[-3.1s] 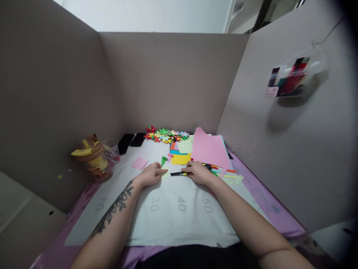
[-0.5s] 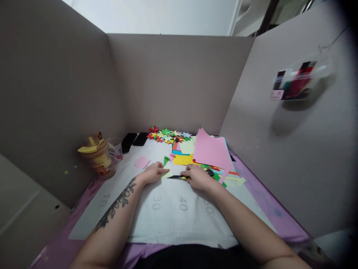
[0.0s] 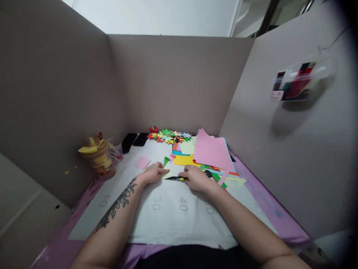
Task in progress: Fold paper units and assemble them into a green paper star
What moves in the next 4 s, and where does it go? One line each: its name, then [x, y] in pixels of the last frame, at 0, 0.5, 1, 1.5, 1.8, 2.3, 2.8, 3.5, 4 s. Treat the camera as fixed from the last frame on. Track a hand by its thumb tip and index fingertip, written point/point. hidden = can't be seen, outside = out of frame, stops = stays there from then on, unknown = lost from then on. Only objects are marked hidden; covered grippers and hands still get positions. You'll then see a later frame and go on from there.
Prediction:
yellow and black utility knife: [184, 179] [180, 182] [211, 158] [218, 162] [212, 160] [216, 160] [228, 162] [234, 166] [234, 166]
small pale green paper: [168, 175] [167, 175] [170, 170] [156, 160] [148, 161] [145, 158] stops
left hand: [164, 174]/[169, 172] [163, 174]/[168, 173] [166, 176]/[162, 166] [148, 160]/[148, 160] [140, 157]/[136, 155] [155, 166]/[155, 163] [156, 167]/[155, 165] stops
right hand: [186, 179]/[180, 178] [183, 184]/[174, 181] [208, 160]/[205, 154] [196, 162]/[193, 156] [204, 161]/[202, 156] [209, 163]/[209, 158] [209, 161]/[208, 156] [205, 157]/[206, 150] [210, 155]/[214, 149]

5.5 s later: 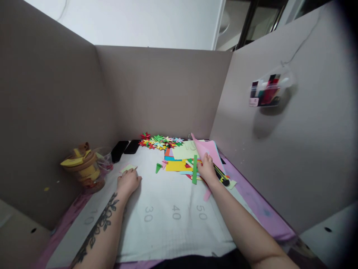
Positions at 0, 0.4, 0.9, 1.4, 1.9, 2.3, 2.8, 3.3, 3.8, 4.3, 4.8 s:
left hand: [140, 177]/[138, 172] [141, 178]/[139, 175] [143, 178]/[141, 174] [146, 179]/[145, 173] [147, 179]/[146, 173] [147, 179]/[146, 174] [150, 179]/[151, 174] [187, 172]/[188, 165] [190, 167]/[189, 161] [195, 162]/[191, 161] [193, 165]/[189, 161]
right hand: [199, 163]/[205, 153] [202, 162]/[208, 152] [189, 168]/[187, 166] [190, 170]/[187, 163] [206, 160]/[204, 156] [208, 162]/[207, 153] [202, 163]/[198, 160] [197, 164]/[193, 162] stops

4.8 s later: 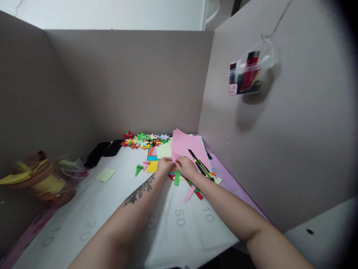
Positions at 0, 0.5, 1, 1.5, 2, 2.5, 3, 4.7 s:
light blue paper sheet: hidden hidden hidden hidden [177, 159] [183, 152] [180, 127] [121, 221]
large pink paper sheets: [188, 148] [188, 148] [188, 148] [188, 147] [189, 145] [194, 146] [197, 146] [182, 154]
left hand: [176, 164]/[172, 160] [176, 162]/[173, 161] [176, 161]/[174, 162] [178, 163]/[172, 162] [176, 161]/[173, 162] [181, 154]/[179, 157] [171, 129]/[169, 132] unknown
right hand: [177, 163]/[177, 164] [177, 162]/[176, 163] [177, 162]/[177, 164] [178, 163]/[175, 161] [184, 159]/[184, 149] [188, 155]/[189, 147] [193, 159]/[189, 148] [161, 238]/[135, 239]

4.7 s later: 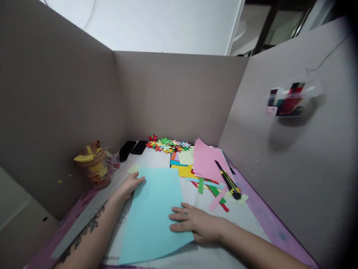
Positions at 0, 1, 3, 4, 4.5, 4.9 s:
light blue paper sheet: [156, 210] [116, 191] [124, 204] [148, 207] [158, 177] [162, 175]
green folded paper unit: hidden [160, 173] hidden [155, 160] hidden hidden
pink folded paper unit: hidden [166, 169] hidden [164, 162] hidden hidden
right hand: [192, 235]/[170, 229] [160, 185]/[162, 171] unknown

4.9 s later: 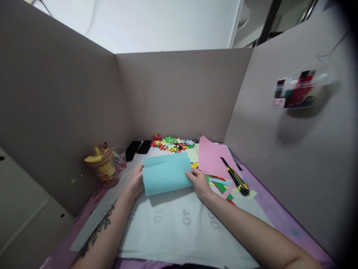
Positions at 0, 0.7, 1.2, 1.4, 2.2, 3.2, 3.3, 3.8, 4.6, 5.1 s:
left hand: [151, 171]/[151, 164] [148, 167]/[143, 158] [151, 196]/[157, 187] [149, 200]/[153, 197] [150, 187]/[147, 195] [150, 187]/[147, 194] [149, 188]/[147, 193] [149, 192]/[149, 193] [150, 187]/[146, 193] [150, 188]/[146, 194]
right hand: [187, 173]/[187, 176] [190, 190]/[183, 191] [192, 190]/[181, 190] [193, 194]/[183, 193] [188, 182]/[192, 188] [189, 181]/[192, 188] [189, 182]/[192, 188] [189, 187]/[188, 184] [189, 182]/[191, 187] [189, 183]/[192, 187]

